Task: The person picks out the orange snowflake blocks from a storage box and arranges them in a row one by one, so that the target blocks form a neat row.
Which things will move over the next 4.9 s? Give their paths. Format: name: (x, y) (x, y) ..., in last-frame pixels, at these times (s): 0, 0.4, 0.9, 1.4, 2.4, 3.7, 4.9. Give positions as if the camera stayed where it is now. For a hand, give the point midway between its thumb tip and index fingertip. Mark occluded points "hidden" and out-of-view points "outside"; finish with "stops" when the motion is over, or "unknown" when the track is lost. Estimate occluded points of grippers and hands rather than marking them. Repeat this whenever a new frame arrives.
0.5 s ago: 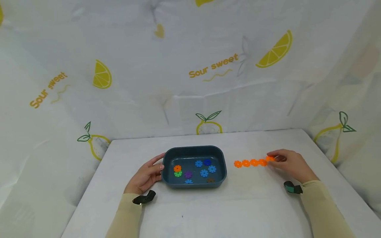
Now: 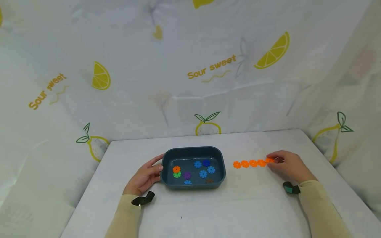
orange snowflake block: (176, 169) (176, 169) (176, 169) (176, 169) (176, 169) (175, 169) (200, 152)
right hand: (273, 163) (272, 163) (272, 163) (272, 162) (207, 150) (178, 171) (202, 155)

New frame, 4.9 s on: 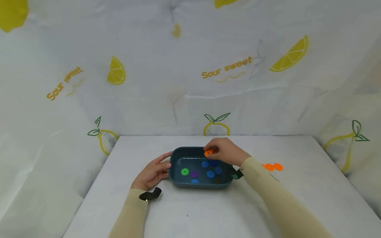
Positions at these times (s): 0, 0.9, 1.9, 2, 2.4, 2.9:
orange snowflake block: (208, 153) (267, 156) (287, 163) stops
right hand: (211, 155) (270, 157) (290, 165) stops

